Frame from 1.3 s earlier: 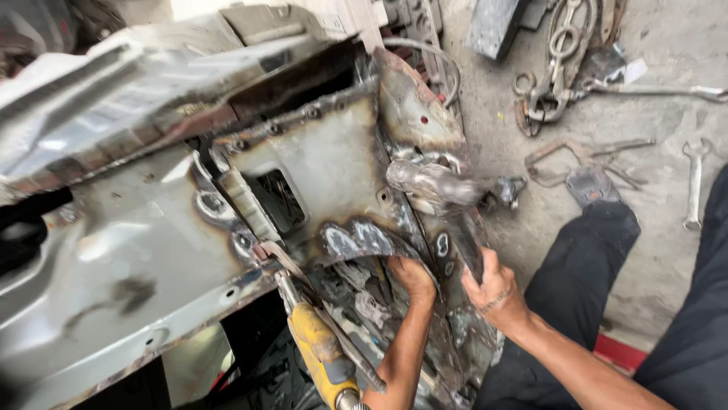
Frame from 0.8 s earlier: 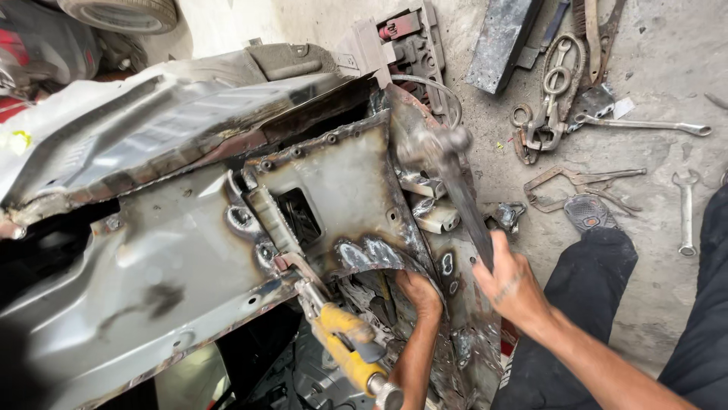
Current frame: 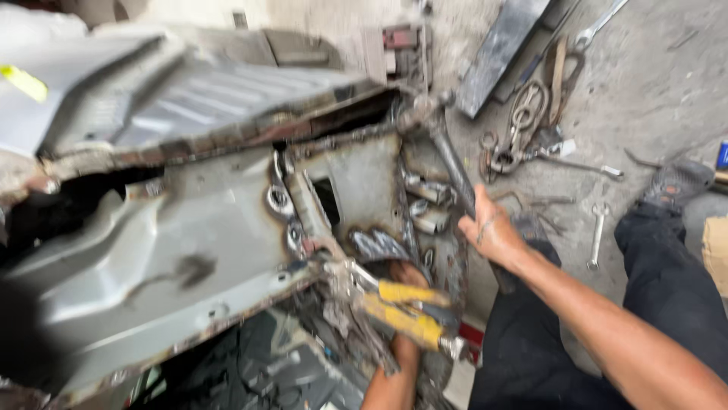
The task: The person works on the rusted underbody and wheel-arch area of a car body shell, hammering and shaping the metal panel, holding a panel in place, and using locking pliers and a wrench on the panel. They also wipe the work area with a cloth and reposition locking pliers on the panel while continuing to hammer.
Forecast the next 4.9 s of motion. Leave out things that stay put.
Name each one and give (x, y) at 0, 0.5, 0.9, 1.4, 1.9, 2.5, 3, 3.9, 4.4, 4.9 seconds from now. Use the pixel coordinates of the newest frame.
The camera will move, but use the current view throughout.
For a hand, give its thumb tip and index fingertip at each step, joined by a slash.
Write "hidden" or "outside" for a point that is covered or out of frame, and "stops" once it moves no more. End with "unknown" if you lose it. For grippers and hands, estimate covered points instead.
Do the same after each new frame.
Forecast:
ball-peen hammer with dark handle: (455, 171) (452, 185) (478, 202) (504, 256) (579, 333) (531, 348) (515, 318) (540, 311) (563, 358) (549, 368)
left hand: (396, 271)/(399, 263) (400, 273)/(402, 264) (407, 256)/(410, 248) (417, 251)/(420, 243) (428, 235)/(419, 224) (438, 315)/(420, 298) (451, 311)/(428, 289) (449, 308)/(428, 286) (457, 315)/(432, 293) (458, 304)/(443, 284)
right hand: (461, 218)/(470, 191) (463, 232)/(471, 208) (493, 255)/(498, 234) (524, 310)/(533, 294) (596, 387)/(608, 368) (545, 395)/(560, 381) (540, 362)/(547, 356) (577, 361)/(584, 361) outside outside

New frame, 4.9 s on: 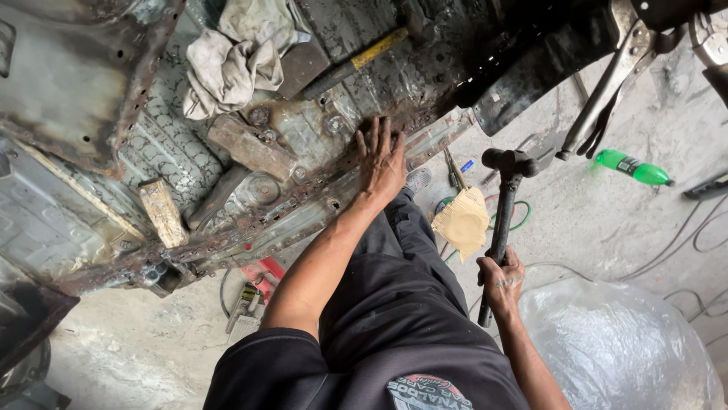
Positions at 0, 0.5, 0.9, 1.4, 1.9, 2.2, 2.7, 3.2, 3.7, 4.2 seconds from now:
ball-peen hammer with dark handle: (504, 219) (486, 229) (495, 210) (513, 208) (543, 223) (515, 205) (505, 228) (510, 191) (524, 218) (522, 189)
left hand: (400, 159)/(399, 133) (395, 158)/(395, 129) (396, 148)/(395, 119) (418, 153)/(414, 127) (368, 162)/(358, 136) (371, 165)/(361, 135) (306, 83)/(296, 42) (297, 73)/(293, 34) (457, 112)/(459, 88) (449, 103)/(448, 99)
right hand: (483, 259)/(488, 262) (469, 269)/(474, 271) (481, 253)/(488, 256) (501, 239)/(507, 242) (517, 244)/(526, 252) (498, 233)/(506, 240) (489, 254)/(496, 262) (488, 217)/(492, 225) (502, 237)/(509, 249) (504, 215)/(505, 217)

